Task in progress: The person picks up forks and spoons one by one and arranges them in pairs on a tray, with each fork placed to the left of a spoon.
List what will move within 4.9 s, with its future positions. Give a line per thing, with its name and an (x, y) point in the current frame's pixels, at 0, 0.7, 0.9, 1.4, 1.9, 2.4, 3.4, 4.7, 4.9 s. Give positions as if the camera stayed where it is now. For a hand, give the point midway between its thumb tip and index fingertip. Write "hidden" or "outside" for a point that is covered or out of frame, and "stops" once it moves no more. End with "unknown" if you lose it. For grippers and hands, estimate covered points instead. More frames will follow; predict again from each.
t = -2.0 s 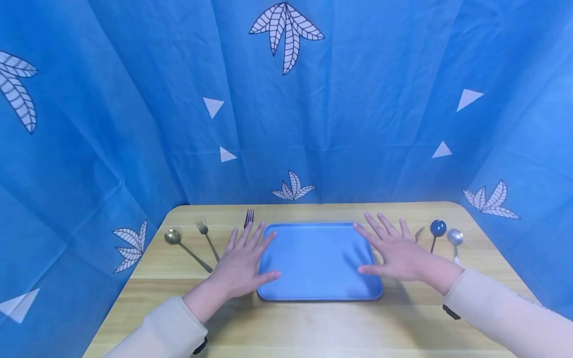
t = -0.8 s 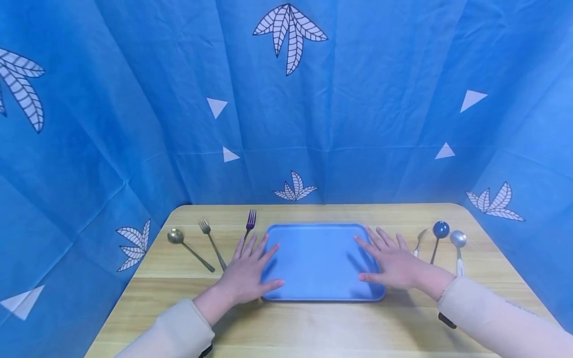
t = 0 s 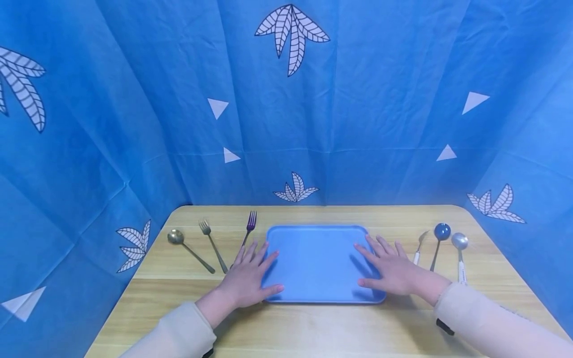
right hand: (355, 263) (357, 269) (357, 271) (357, 270) (363, 268) (370, 267) stops

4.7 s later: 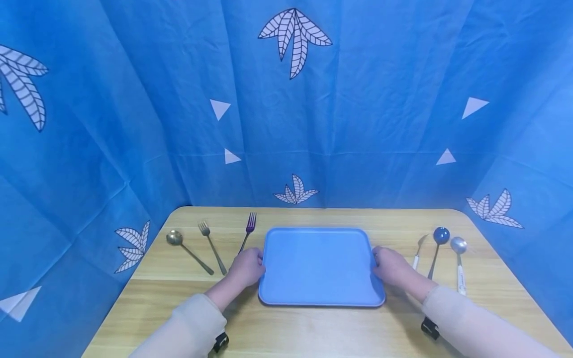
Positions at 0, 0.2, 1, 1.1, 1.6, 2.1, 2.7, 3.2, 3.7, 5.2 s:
left hand: (258, 264) (258, 263) (256, 258) (252, 256) (230, 247) (216, 240) (207, 238) (206, 241) (206, 244) (214, 250)

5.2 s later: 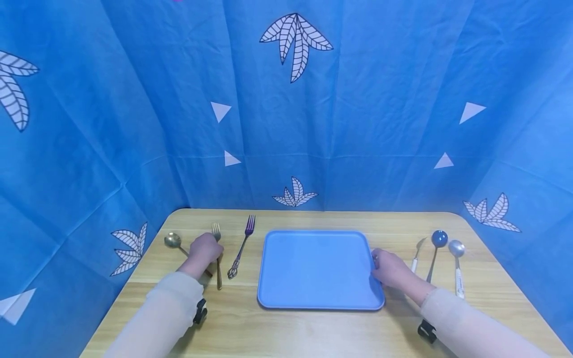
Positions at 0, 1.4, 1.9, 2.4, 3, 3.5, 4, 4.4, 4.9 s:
gold fork: (218, 256) (242, 259) (250, 260) (258, 262) (265, 263) (271, 265) stops
left hand: (213, 252) (239, 253) (246, 255) (253, 255) (262, 259) (267, 261) stops

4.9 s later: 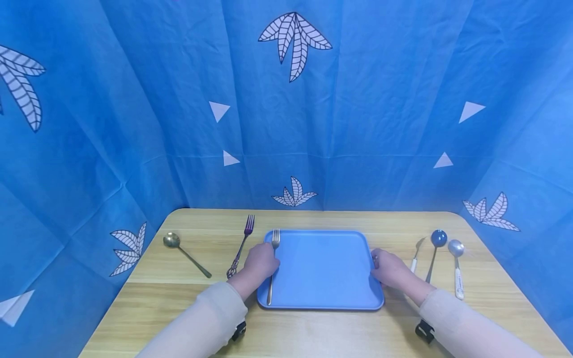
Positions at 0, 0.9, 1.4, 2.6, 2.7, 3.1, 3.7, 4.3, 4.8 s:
left hand: (270, 260) (270, 264) (266, 262) (231, 251) (227, 251) (214, 250) (202, 249) (192, 252) (188, 256)

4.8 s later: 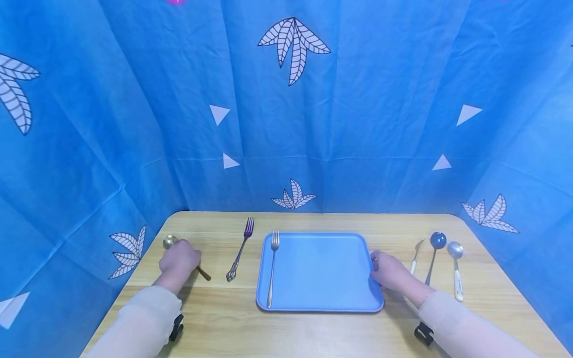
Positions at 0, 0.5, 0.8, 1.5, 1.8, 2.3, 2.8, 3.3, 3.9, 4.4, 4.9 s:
gold spoon: (186, 258) (187, 257) (186, 257) (188, 256) (190, 256) (194, 257) (196, 257) (199, 258) (204, 261) (211, 261) (217, 263)
left hand: (187, 258) (183, 260) (181, 261) (184, 261) (186, 260) (190, 262) (192, 264) (195, 262) (200, 263) (208, 259) (214, 260)

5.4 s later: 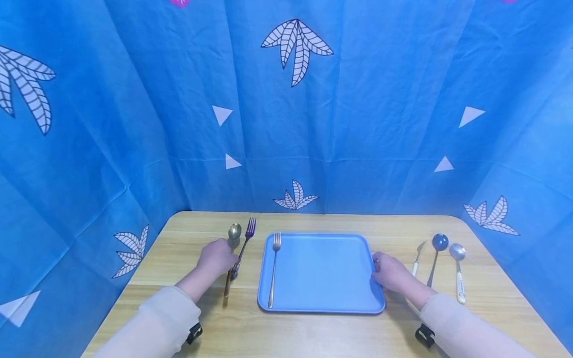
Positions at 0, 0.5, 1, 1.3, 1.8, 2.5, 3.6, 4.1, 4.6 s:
gold spoon: (230, 264) (238, 265) (245, 267) (252, 267) (260, 268) (270, 267) (280, 268) (283, 268) (285, 269)
left hand: (227, 260) (237, 263) (243, 264) (248, 265) (258, 267) (267, 267) (279, 266) (282, 267) (283, 269)

